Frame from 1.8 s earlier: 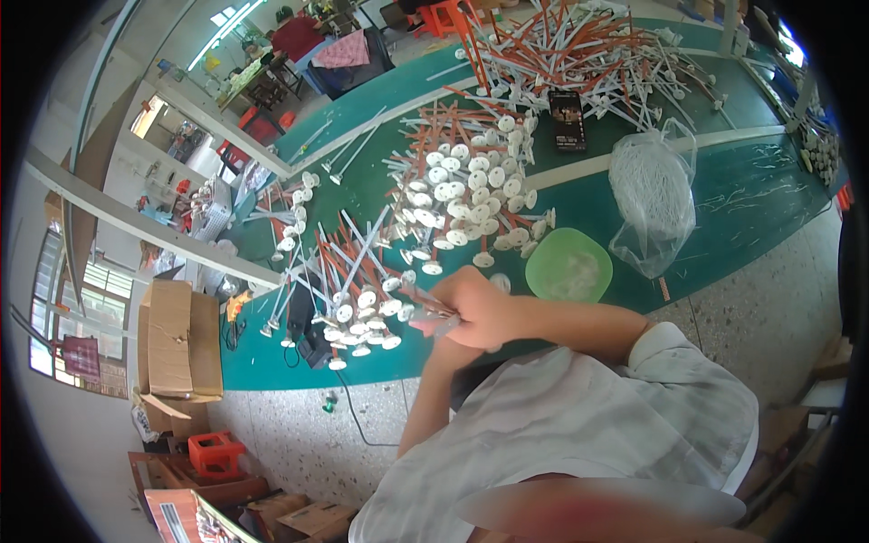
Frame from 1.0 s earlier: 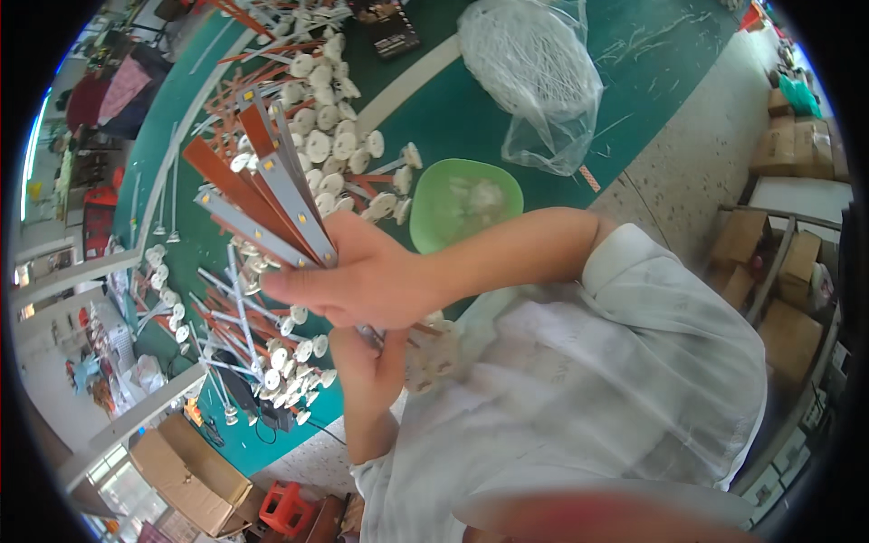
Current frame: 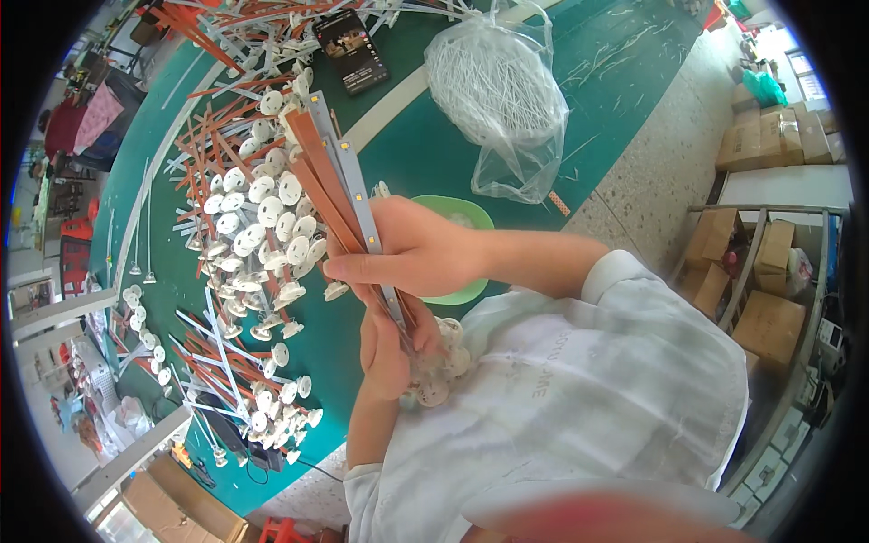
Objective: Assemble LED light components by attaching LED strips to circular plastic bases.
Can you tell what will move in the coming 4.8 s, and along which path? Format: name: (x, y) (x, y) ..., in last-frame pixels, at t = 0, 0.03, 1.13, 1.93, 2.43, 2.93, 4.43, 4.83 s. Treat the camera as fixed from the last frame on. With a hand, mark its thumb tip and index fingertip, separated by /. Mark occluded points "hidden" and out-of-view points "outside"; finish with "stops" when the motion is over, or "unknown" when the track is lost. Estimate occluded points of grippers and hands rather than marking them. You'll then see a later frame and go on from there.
bundle of LED strips with white round bases: (376, 265) (377, 266) (359, 323) (386, 315) (355, 348) (337, 302) (351, 336) (321, 360)
white twist tie: hidden hidden hidden hidden (347, 346) (352, 293) hidden hidden
left hand: (384, 307)/(422, 301) (383, 306)/(420, 301) (353, 321)/(350, 275) (402, 325)/(391, 300) (343, 363)/(376, 311) (327, 302)/(352, 293) (351, 342)/(348, 325) (326, 358)/(324, 338)
right hand: (336, 269)/(352, 274) (336, 270)/(352, 274) (520, 90)/(517, 73) (419, 314)/(370, 319) (364, 325)/(351, 336) (397, 394)/(394, 412) (369, 336)/(387, 340) (363, 356)/(351, 355)

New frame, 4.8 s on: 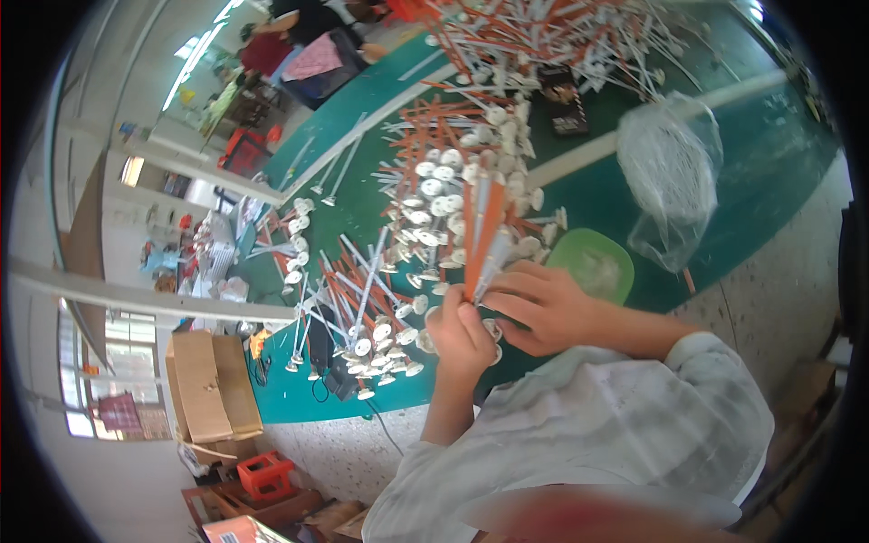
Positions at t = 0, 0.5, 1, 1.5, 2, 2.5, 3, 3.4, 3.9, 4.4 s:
bundle of LED strips with white round bases: (472, 296) (483, 302) (481, 290) (460, 300) (462, 308) (356, 304) (378, 298) (312, 294) (278, 261) (278, 269)
left hand: (475, 298)/(478, 288) (481, 309)/(481, 301) (480, 304)/(483, 297) (478, 305)/(479, 297) (485, 305)/(488, 305) (397, 299)/(414, 308) (424, 330)/(446, 275) (330, 307)/(353, 285) (276, 261)/(275, 268) (338, 273)/(305, 272)
right hand: (507, 306)/(502, 297) (498, 314)/(501, 325) (510, 312)/(496, 307) (504, 311)/(497, 301) (504, 314)/(494, 308) (484, 346)/(478, 340) (463, 349)/(438, 346) (483, 334)/(465, 308) (563, 270)/(557, 258) (583, 232)/(578, 223)

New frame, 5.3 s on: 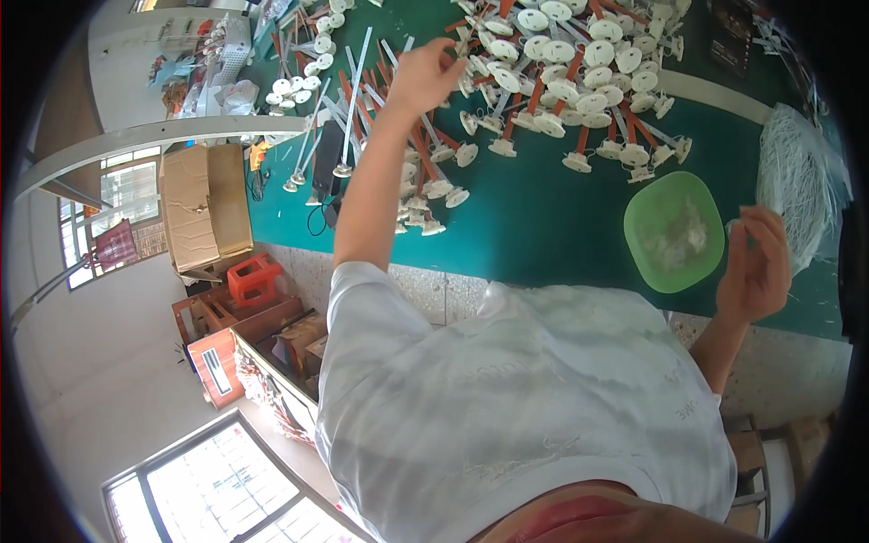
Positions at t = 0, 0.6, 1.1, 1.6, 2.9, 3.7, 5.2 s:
bundle of LED strips with white round bases: hidden (343, 122) (320, 116) (323, 145) (275, 151) (333, 120) (344, 122)
left hand: (467, 65)/(457, 47) (354, 130)/(336, 142) (340, 131)/(338, 130) (351, 132)/(350, 141) (263, 120)/(273, 113) (345, 109)/(339, 117) (371, 123)/(355, 129)
right hand: (750, 225)/(758, 215) (826, 262)/(828, 261) (826, 273)/(828, 270) (828, 270)/(823, 246) (817, 258)/(812, 242) (813, 247)/(813, 235) (794, 223)/(795, 211)

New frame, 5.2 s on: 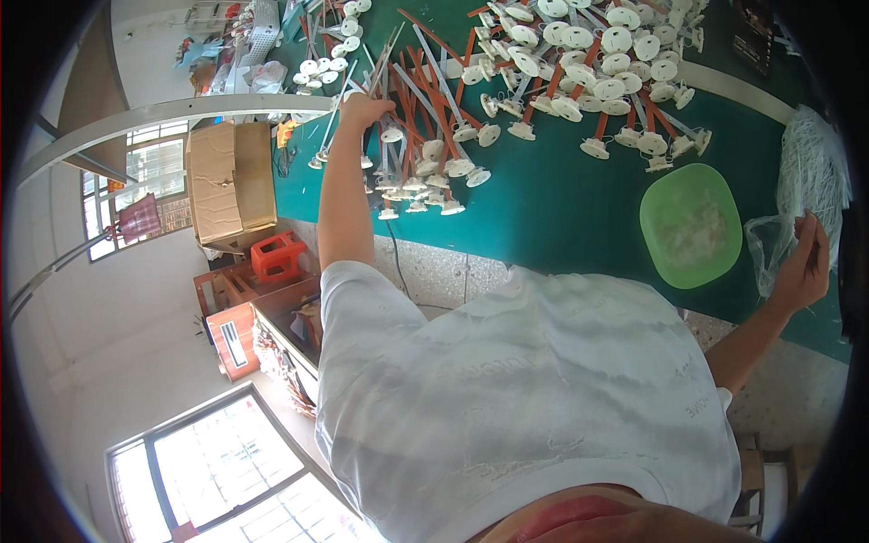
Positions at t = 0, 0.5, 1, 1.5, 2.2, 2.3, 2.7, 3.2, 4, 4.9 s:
bundle of LED strips with white round bases: (367, 106) (340, 112) (366, 107) (332, 87) (393, 95) (390, 93) (391, 94) (351, 105) (305, 157) (286, 187)
left hand: (393, 107)/(377, 113) (361, 97)/(358, 109) (385, 106)/(370, 108) (349, 66)/(347, 91) (433, 86)/(399, 108) (430, 93)/(396, 108) (422, 105)/(400, 113) (385, 102)/(376, 106) (333, 126)/(319, 134) (298, 157)/(225, 152)
right hand: (813, 223)/(814, 211) (805, 213)/(807, 200) (805, 225)/(807, 214) (801, 215)/(802, 203) (805, 231)/(807, 219) (806, 234)/(809, 222) (802, 236)/(804, 223) (801, 232)/(803, 220) (800, 234)/(803, 221) (743, 221)/(744, 218)

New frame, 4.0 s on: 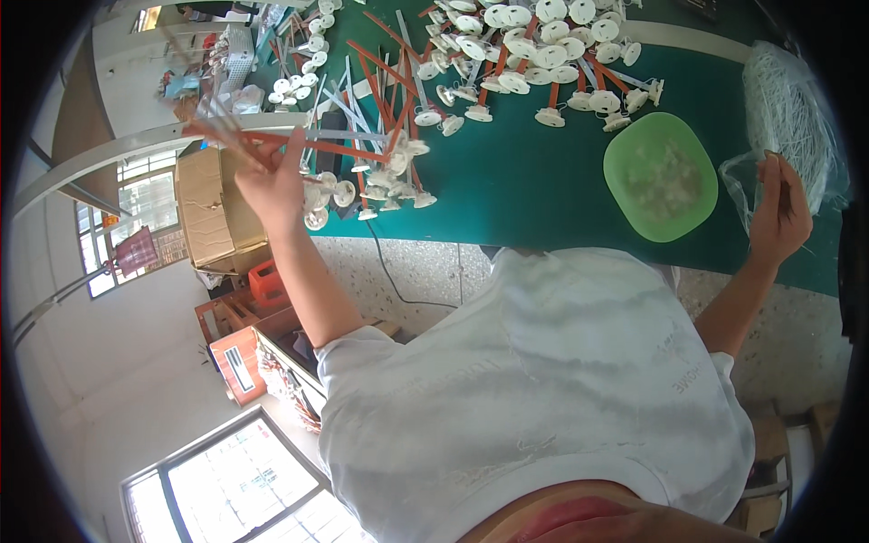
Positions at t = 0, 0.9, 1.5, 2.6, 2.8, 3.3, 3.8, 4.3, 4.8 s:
bundle of LED strips with white round bases: (276, 160) (261, 190) (476, 220) (510, 231) (512, 236) (538, 207) (555, 189) (570, 137) (592, 121)
left hand: (298, 129)/(286, 138) (270, 160)/(205, 163) (513, 186)/(518, 172) (493, 286)/(469, 269) (505, 330)/(483, 271) (546, 284)/(607, 219) (469, 303)/(476, 92) (600, 212)/(602, 210) (577, 177)/(603, 172)
right hand: (777, 161)/(776, 148) (705, 149)/(704, 144) (524, 261)/(513, 156) (483, 249)/(461, 172) (479, 249)/(457, 176) (467, 234)/(462, 209) (505, 199)/(512, 188) (498, 83)/(549, 116) (569, 19)/(598, 87)

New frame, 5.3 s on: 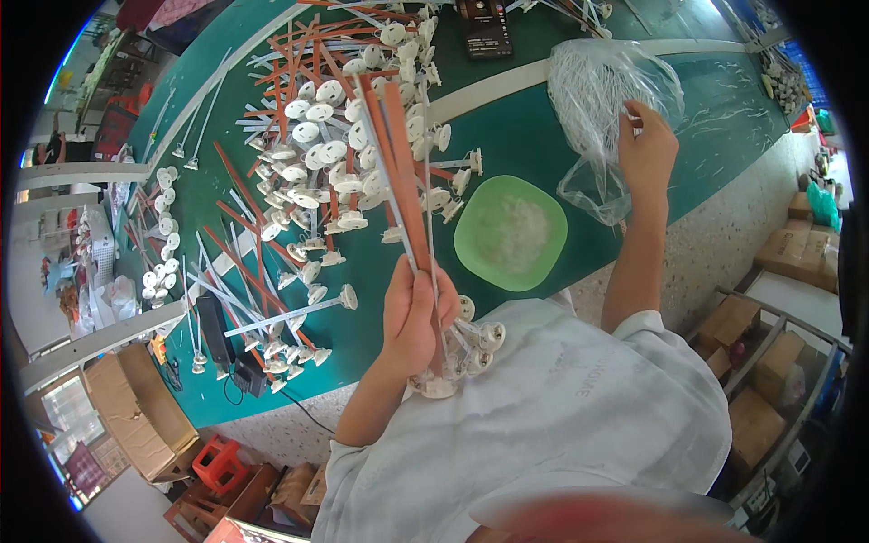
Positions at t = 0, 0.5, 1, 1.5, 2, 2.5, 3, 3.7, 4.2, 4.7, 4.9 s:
bundle of LED strips with white round bases: (420, 251) (417, 250) (426, 251) (431, 250) (426, 266) (424, 277) (423, 281) (420, 273) (421, 268) (427, 257) (427, 253)
white twist tie: hidden hidden hidden hidden (565, 154) (451, 253) (446, 252) (444, 250) (450, 233) (458, 213) (404, 272)
white twist tie: hidden hidden hidden hidden (568, 152) (454, 249) (453, 238) hidden hidden hidden hidden
left hand: (423, 273)/(441, 278) (422, 267)/(444, 272) (428, 270)/(452, 271) (433, 269)/(457, 265) (456, 285)/(453, 269) (466, 287)/(462, 278) (461, 281)/(459, 286) (455, 280)/(455, 284) (456, 276)/(456, 280) (439, 274)/(461, 244) (440, 268)/(437, 217)
right hand: (627, 113)/(627, 106) (631, 130)/(632, 126) (619, 108)/(620, 101) (635, 112)/(637, 105) (582, 141)/(582, 132) (470, 280)/(463, 268) (470, 268)/(462, 254) (621, 103)/(627, 86) (476, 254)/(460, 249) (492, 206)/(484, 199) (466, 259)/(455, 252)

